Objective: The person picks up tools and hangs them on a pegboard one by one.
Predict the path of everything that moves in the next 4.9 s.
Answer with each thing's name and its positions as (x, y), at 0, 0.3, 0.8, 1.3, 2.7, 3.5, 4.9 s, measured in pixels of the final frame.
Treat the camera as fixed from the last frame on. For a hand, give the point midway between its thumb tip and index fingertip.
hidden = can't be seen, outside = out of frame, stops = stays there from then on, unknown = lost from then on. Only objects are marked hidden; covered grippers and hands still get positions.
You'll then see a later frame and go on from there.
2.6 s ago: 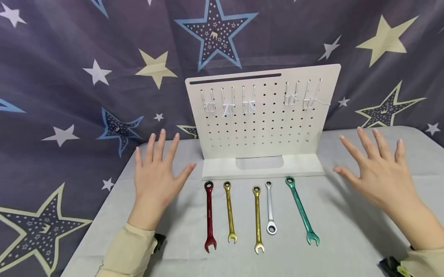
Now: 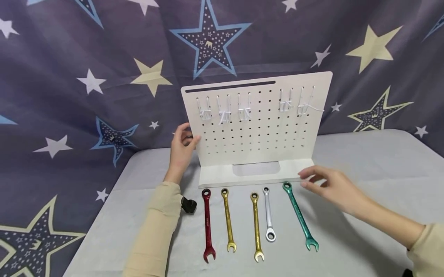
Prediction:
green combination wrench: (300, 217) (300, 217) (298, 216) (306, 213) (308, 197) (320, 166) (324, 141)
right hand: (294, 179) (291, 197) (289, 207) (295, 207) (299, 197) (310, 165) (317, 142)

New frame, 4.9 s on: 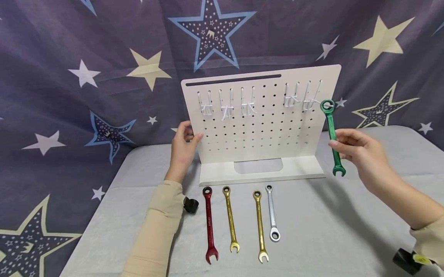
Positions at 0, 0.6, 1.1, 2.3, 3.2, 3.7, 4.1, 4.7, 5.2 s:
green combination wrench: (334, 138) (324, 133) (320, 129) (312, 124) (307, 124) stops
right hand: (325, 139) (316, 133) (313, 129) (305, 128) (295, 157) (282, 182) (271, 193) (265, 200) (268, 203)

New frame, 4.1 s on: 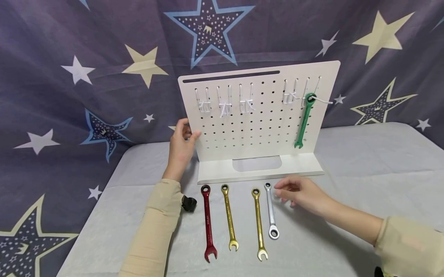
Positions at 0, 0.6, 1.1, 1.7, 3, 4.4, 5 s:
silver double-ring wrench: (271, 209) (271, 209) (274, 210) (291, 205) (287, 179) (304, 126) (297, 123)
right hand: (270, 191) (264, 199) (267, 201) (281, 203) (277, 173) (296, 119) (290, 117)

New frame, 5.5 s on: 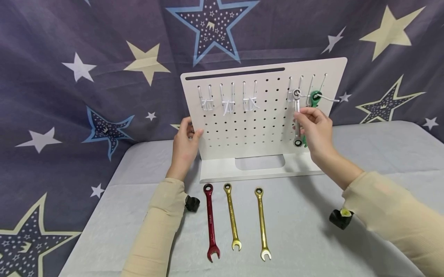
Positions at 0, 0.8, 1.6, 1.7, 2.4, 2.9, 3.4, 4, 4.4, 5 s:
gold combination wrench: (262, 223) (262, 223) (262, 223) (262, 223) (262, 223) (262, 223) (268, 223) (285, 212) (286, 212) (287, 209)
right hand: (290, 113) (287, 118) (279, 149) (276, 155) (265, 197) (255, 207) (256, 208) (270, 204) (271, 204) (274, 208)

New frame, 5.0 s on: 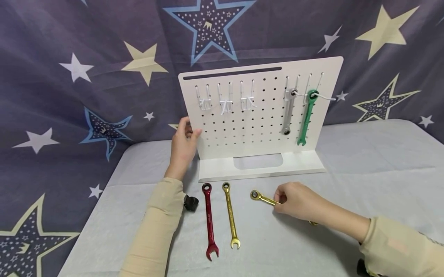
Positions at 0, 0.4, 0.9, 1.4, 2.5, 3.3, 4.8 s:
gold combination wrench: (285, 208) (286, 206) (285, 196) (282, 182) (271, 152) (265, 137) (258, 126)
right hand: (272, 206) (272, 204) (272, 193) (270, 179) (262, 149) (257, 132) (250, 121)

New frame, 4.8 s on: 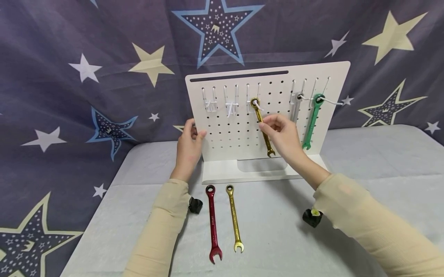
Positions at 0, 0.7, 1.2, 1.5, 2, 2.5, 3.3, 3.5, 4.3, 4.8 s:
gold combination wrench: (264, 129) (255, 124) stops
left hand: (199, 126) (199, 126) (199, 127) (199, 127) (199, 126) (199, 127) (199, 126) (198, 127) (191, 142) (203, 184)
right hand: (256, 124) (254, 124) (274, 123) (297, 122) (325, 119) (329, 115) (317, 122) stops

